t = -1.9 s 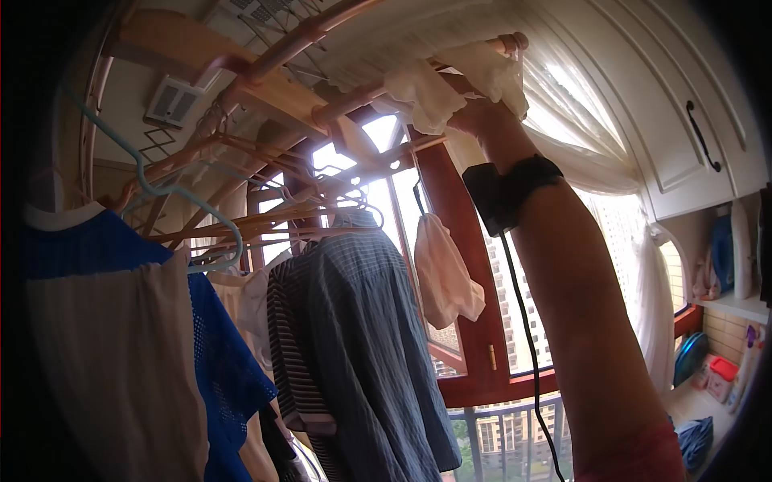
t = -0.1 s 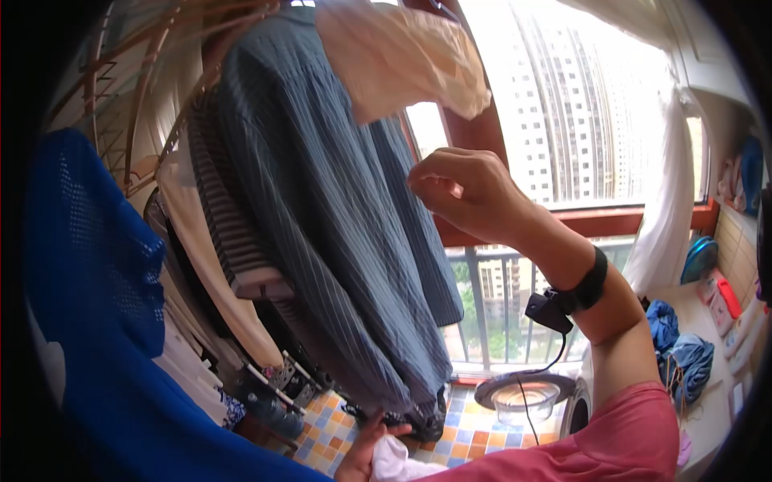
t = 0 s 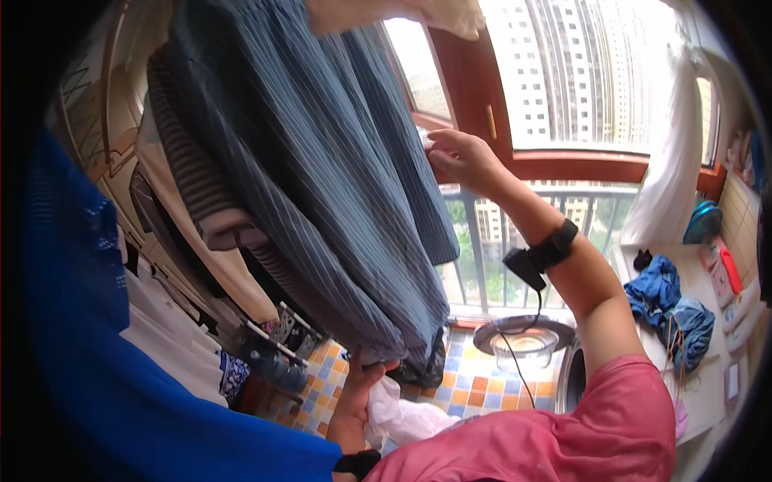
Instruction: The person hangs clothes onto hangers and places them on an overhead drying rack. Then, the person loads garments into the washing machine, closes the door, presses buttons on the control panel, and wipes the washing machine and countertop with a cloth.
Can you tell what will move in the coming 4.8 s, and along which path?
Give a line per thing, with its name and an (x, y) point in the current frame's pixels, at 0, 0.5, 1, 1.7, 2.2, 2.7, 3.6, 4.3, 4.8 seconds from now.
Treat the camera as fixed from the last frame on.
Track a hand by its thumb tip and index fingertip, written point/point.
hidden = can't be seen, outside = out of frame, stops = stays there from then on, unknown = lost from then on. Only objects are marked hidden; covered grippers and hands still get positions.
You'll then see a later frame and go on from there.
blue pinstriped shirt: (326, 187) (338, 210) (405, 244) (419, 263) (406, 262) (409, 273) (383, 243) (368, 293) (366, 301)
small white garment: (404, 417) (445, 405) (486, 368) (461, 381) (461, 383) (467, 386) (485, 398) (462, 382) (472, 381)
left hand: (383, 368)/(372, 343) (439, 370)/(448, 383) (465, 323)/(478, 329) (432, 351)/(439, 344) (420, 349)/(434, 345) (430, 347)/(443, 341) (460, 298)/(458, 293) (440, 338)/(443, 343) (382, 354)/(389, 357)
right hand: (439, 154)/(435, 141) (460, 245)/(462, 248) (486, 311)/(486, 298) (489, 313)/(482, 316) (504, 289)/(498, 292) (527, 274)/(521, 278) (489, 389)/(492, 382) (472, 337)/(464, 342) (489, 330)/(483, 337)

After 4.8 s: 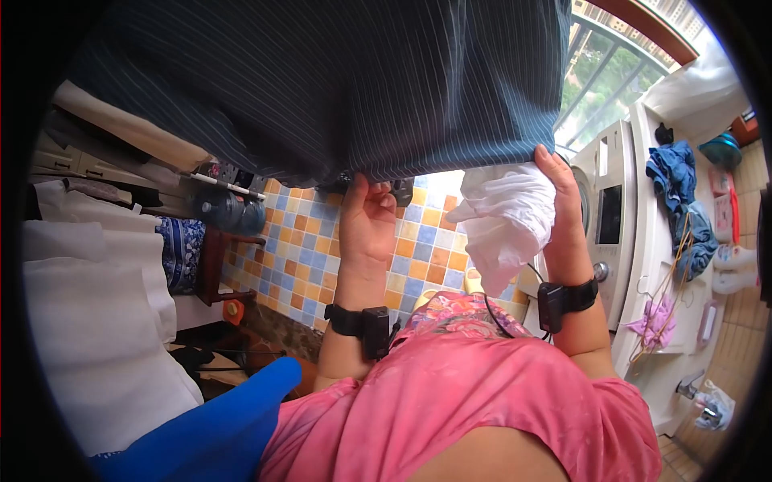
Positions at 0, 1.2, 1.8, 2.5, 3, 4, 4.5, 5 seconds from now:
blue pinstriped shirt: (326, 84) outside hidden (687, 74) outside (349, 97) stops
small white garment: (507, 219) (499, 232) (499, 245) (530, 178) (537, 183) (496, 333) (456, 435) (380, 471)
left hand: (356, 171)/(367, 176) (404, 200)/(421, 187) (377, 191)/(406, 180) (279, 222)/(292, 212) (307, 204)/(323, 195) (480, 303)/(488, 295) (448, 423)/(464, 393) (359, 469)/(377, 449)
right hand: (538, 143)/(526, 150) (501, 163)/(489, 175) (502, 152)/(471, 154) (554, 108)/(538, 106) (565, 124)/(539, 116) (546, 327)/(554, 298) (490, 437)/(500, 420) (394, 476)/(409, 453)

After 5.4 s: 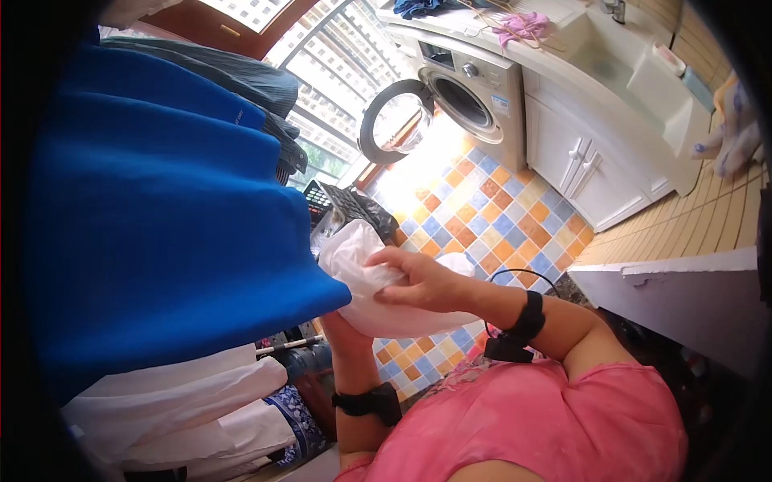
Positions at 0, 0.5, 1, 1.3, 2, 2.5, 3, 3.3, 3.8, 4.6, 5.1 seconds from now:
blue pinstriped shirt: (229, 78) (229, 78) (223, 77) (213, 86) (210, 95) stops
small white garment: (374, 287) (362, 162) (327, 110) (316, 129) (310, 157) (319, 144) (388, 172) (405, 194) (477, 389) outside outside
left hand: (312, 278)/(338, 249) (320, 140)/(331, 140) (292, 105)/(307, 96) (284, 129)/(297, 121) (274, 162)/(285, 157) (276, 141)/(295, 134) (326, 161)/(342, 149) (341, 212)/(343, 189) (406, 419)/(397, 394) outside outside
right hand: (384, 289)/(371, 261) (331, 86)/(327, 97) (301, 90)/(299, 93) (289, 88)/(286, 93) (296, 84)/(289, 91) (343, 134)/(333, 145) (415, 143)/(407, 148) (472, 164)/(456, 163) (520, 324)/(496, 317) unknown

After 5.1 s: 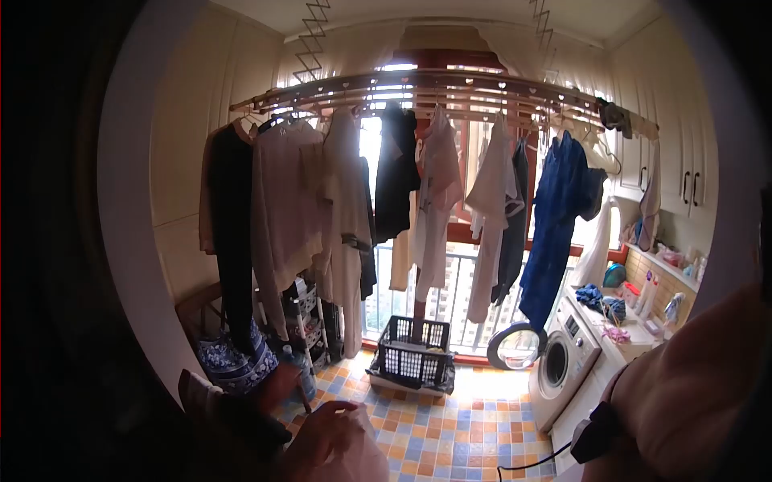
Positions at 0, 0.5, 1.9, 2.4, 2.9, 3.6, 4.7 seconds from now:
small white garment: (359, 452) (380, 443) (409, 436) (383, 424) (385, 440) (347, 362) (515, 419)
left hand: (349, 418)/(356, 402) (369, 398)/(376, 379) (377, 397)/(375, 394) (361, 419)/(357, 416) (333, 408)/(363, 422) (307, 367)/(304, 358) (500, 413)/(500, 417)
right hand: (692, 349)/(735, 255) (401, 431)/(407, 406) (447, 409)/(444, 399) (436, 389)/(432, 391) (415, 374)/(410, 374) (403, 348)/(401, 340) (590, 335)/(588, 335)

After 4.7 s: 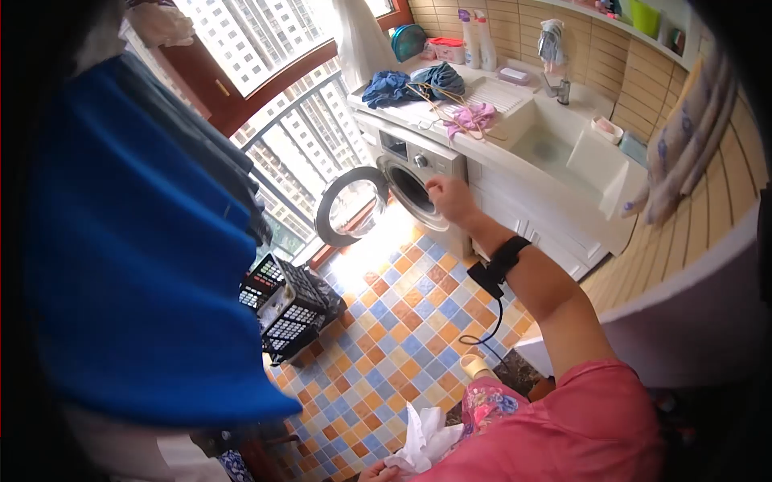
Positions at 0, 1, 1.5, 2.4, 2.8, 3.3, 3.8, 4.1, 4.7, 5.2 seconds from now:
small white garment: (422, 442) (384, 360) (376, 444) outside outside outside outside outside outside outside
gold wire hanger: (446, 106) (423, 69) (413, 210) outside hidden hidden hidden hidden hidden hidden
left hand: (393, 466)/(399, 461) (374, 372)/(379, 371) (359, 458)/(362, 449) outside outside outside outside outside outside outside
right hand: (431, 188)/(427, 187) (455, 105)/(455, 106) (435, 262)/(432, 272) outside outside outside unknown

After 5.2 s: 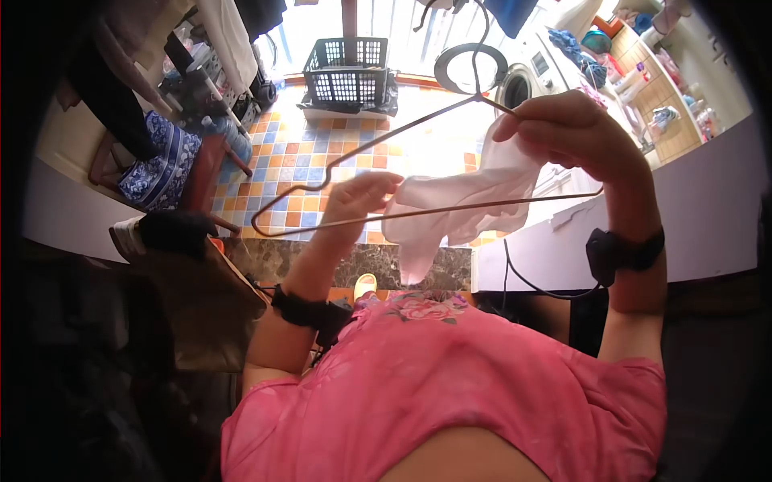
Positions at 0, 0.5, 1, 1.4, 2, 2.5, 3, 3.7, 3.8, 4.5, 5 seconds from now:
small white garment: (464, 205) (476, 172) (414, 202) (413, 177) (435, 140) (454, 190) (481, 187) (503, 200) (500, 205) (444, 210) (466, 189)
gold wire hanger: (446, 163) (437, 92) (468, 186) (460, 133) (462, 121) (479, 168) (498, 180) (520, 194) (516, 200) (457, 218) (426, 183)
left hand: (386, 181)/(397, 180) (435, 239)/(425, 209) (334, 130)/(341, 134) (340, 116)/(342, 119) (404, 134)/(410, 94) (392, 125)/(415, 112) (448, 131)/(455, 127) (460, 152)/(462, 146) (452, 157)/(457, 153) (407, 152)/(419, 151) (376, 140)/(385, 135)
right hand: (521, 127)/(504, 135) (519, 75)/(494, 86) (521, 138)/(513, 144) (502, 106)/(506, 103) (507, 125)/(500, 121) (519, 171)/(514, 164) (533, 190)/(529, 182) (550, 208)/(547, 200) (548, 209)/(544, 200) (509, 235)/(492, 227) (530, 209)/(519, 202)

